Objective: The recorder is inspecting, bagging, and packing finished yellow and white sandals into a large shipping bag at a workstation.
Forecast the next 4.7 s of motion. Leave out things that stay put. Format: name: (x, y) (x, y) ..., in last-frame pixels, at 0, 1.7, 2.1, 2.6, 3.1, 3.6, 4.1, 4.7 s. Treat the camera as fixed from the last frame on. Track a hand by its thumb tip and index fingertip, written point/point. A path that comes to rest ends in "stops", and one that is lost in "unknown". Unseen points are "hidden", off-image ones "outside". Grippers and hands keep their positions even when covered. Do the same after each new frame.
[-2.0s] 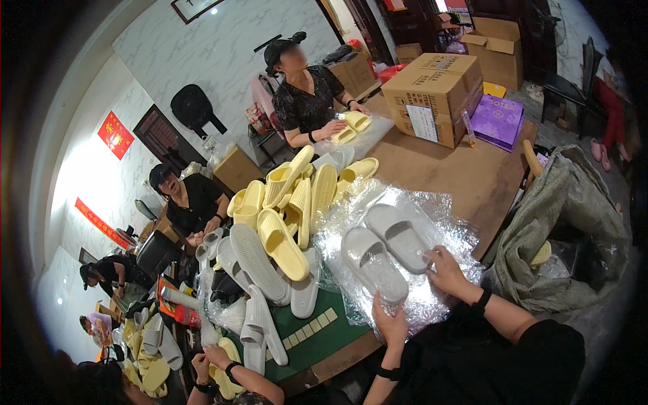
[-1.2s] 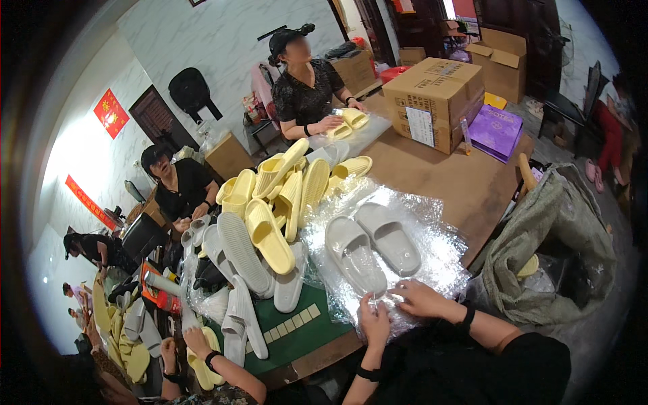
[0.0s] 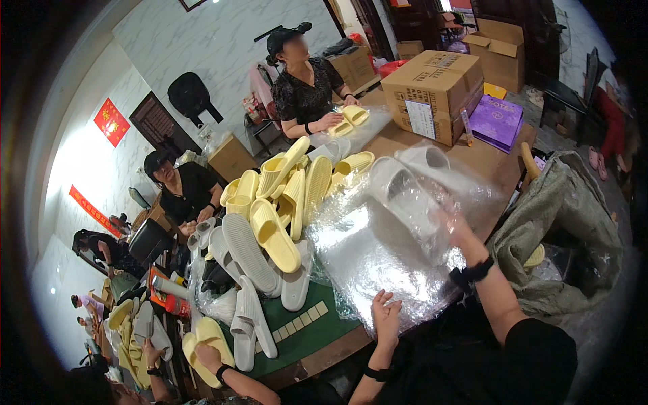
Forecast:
pair of light grey sandals: (425, 187) (438, 177) stops
pair of yellow sandals: (208, 351) (265, 274) (267, 281) (277, 281) (254, 282) (327, 250) (385, 255) (378, 260)
clear plastic bag: (430, 197) (453, 186) stops
left hand: (399, 303)/(384, 290) (298, 299)/(267, 299) (310, 305)/(287, 303) (313, 303)/(301, 301) (298, 304)/(288, 300) (365, 272)/(353, 260) (413, 263)/(402, 255) (405, 310)/(401, 302)
right hand: (433, 210)/(437, 192) (392, 290)/(389, 273) (391, 291)/(387, 274) (393, 291)/(389, 275) (397, 286)/(392, 270) (401, 287)/(397, 271) (399, 291)/(401, 271) (405, 291)/(402, 293)

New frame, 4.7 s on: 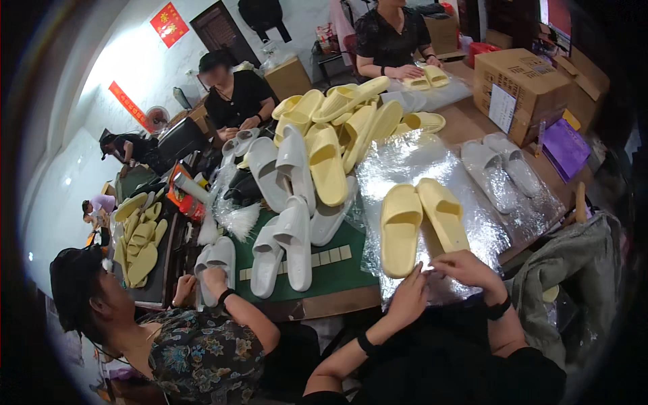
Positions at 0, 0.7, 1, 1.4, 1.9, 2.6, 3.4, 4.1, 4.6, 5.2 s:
pair of yellow sandals: (423, 225) (423, 219) (436, 209) (455, 271) (447, 300) (452, 305) (459, 274) (443, 228) (447, 217) (436, 217)
clear plastic bag: hidden hidden hidden hidden (422, 210) (427, 210) (441, 215) (437, 223) (436, 229) (436, 232)
left hand: (427, 285)/(426, 276) (431, 285)/(433, 269) (429, 284)/(432, 268) (423, 274)/(423, 256) (418, 273)/(407, 244) (410, 247)/(409, 237) (404, 252)/(400, 234) (452, 293)/(465, 269) (408, 284)/(418, 257) (420, 273)/(418, 251)
right hand: (437, 267)/(432, 267) (418, 233)/(422, 210) (437, 225)/(442, 208) (467, 290)/(457, 258) (476, 314)/(455, 296) (473, 314)/(459, 302) (456, 288)/(456, 282) (436, 261)/(443, 243) (443, 223)/(451, 218) (460, 277)/(459, 271)

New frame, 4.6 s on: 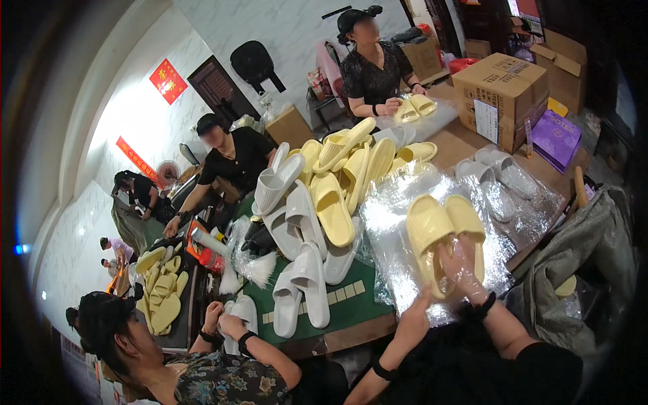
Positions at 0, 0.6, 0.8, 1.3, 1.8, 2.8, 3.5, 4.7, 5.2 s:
pair of yellow sandals: (444, 240) (433, 242) (433, 242) (450, 254) (485, 151) (497, 157) stops
pair of light grey sandals: (301, 291) (301, 291) (301, 291) (301, 291) (301, 291) (301, 291) (299, 289) (322, 302) (331, 300)
clear plastic bag: (437, 253) (437, 256) (438, 255) (449, 260) (485, 162) (503, 164) stops
left hand: (418, 308)/(423, 282) (427, 296)/(423, 276) (437, 288)/(431, 268) (471, 317)/(475, 296) (445, 293)/(434, 273) (394, 280)/(384, 261) (327, 291)/(296, 286) (301, 293)/(301, 288) (319, 293)/(313, 290)
right hand: (443, 246)/(450, 239) (465, 292)/(464, 287) (454, 334)/(452, 346) (476, 259)/(464, 255) (511, 163)/(499, 160) (437, 283)/(436, 267) stops

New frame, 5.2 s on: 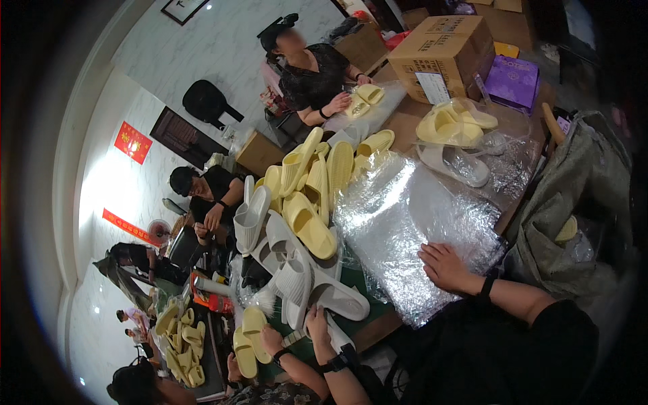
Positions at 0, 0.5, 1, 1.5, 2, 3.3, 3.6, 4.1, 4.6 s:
pair of light grey sandals: (336, 309) (349, 295) (420, 232) (429, 233) (429, 233) (441, 286) (442, 317) (463, 276) (465, 273)
left hand: (322, 306)/(317, 304) (337, 305)/(336, 288) (405, 237)/(404, 223) (431, 296)/(428, 298) (436, 299)/(430, 284) (422, 291)/(417, 276) (406, 276)/(399, 263) (406, 273)/(391, 256) (406, 270)/(401, 256)
right hand: (428, 268)/(423, 253) (429, 267)/(425, 252) (427, 285)/(424, 259) (431, 279)/(429, 251) (448, 295)/(439, 302) (472, 283)/(449, 281) (464, 313)/(451, 319) (467, 283)/(460, 271) (462, 292)/(462, 278)

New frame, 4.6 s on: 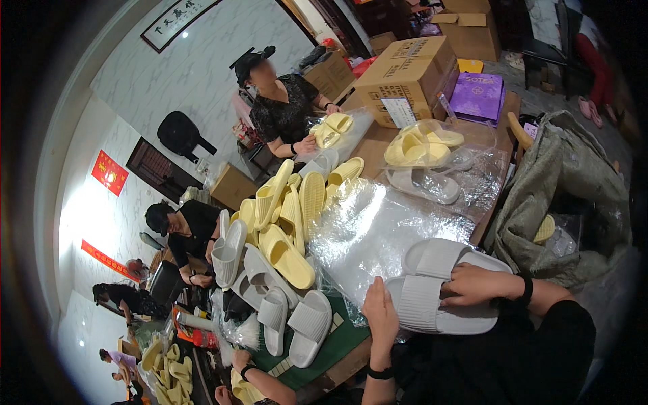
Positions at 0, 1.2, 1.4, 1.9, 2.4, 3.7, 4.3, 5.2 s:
pair of light grey sandals: (446, 288) (403, 246) (398, 249) (397, 249) (397, 251) (390, 246) (411, 251) (405, 150)
clear plastic bag: (385, 248) (398, 253) (396, 256) (398, 257) (398, 260) (394, 264) (412, 256) (410, 158)
left hand: (386, 292)/(380, 279) (407, 310)/(390, 289) (412, 309)/(393, 291) (415, 302)/(394, 289) (411, 298)/(390, 289) (404, 304)/(374, 293) (449, 305)/(435, 279) (416, 297)/(405, 285)
right hand: (445, 306)/(444, 293) (390, 254)/(396, 247) (394, 270)/(389, 251) (421, 296)/(415, 277) (437, 285)/(427, 255) (427, 320)/(429, 333) (438, 260)/(432, 266) (410, 157)/(413, 149)

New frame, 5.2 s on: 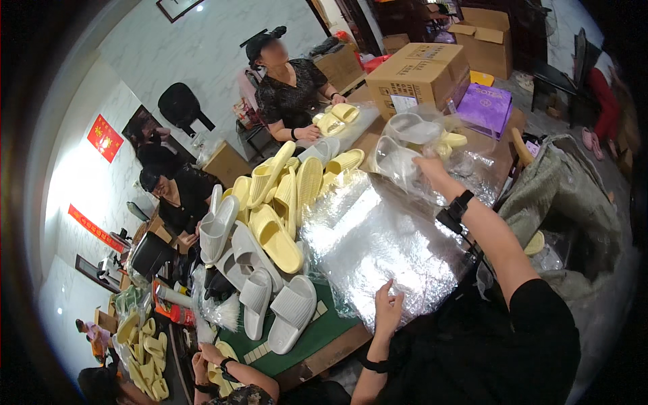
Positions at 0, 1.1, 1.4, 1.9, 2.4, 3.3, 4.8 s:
pair of light grey sandals: (407, 149) (392, 163) stops
clear plastic bag: (412, 157) (399, 169) stops
left hand: (401, 294)/(391, 281) (413, 303)/(412, 278) (470, 391)/(490, 365) outside (436, 311)/(449, 295) (392, 295)/(390, 278) (394, 299)/(394, 297)
right hand: (412, 156)/(415, 149) (408, 281)/(409, 280) (405, 287)/(406, 284) (410, 287)/(409, 284) (420, 276)/(421, 273) (403, 275)/(401, 264) (454, 157)/(469, 143)

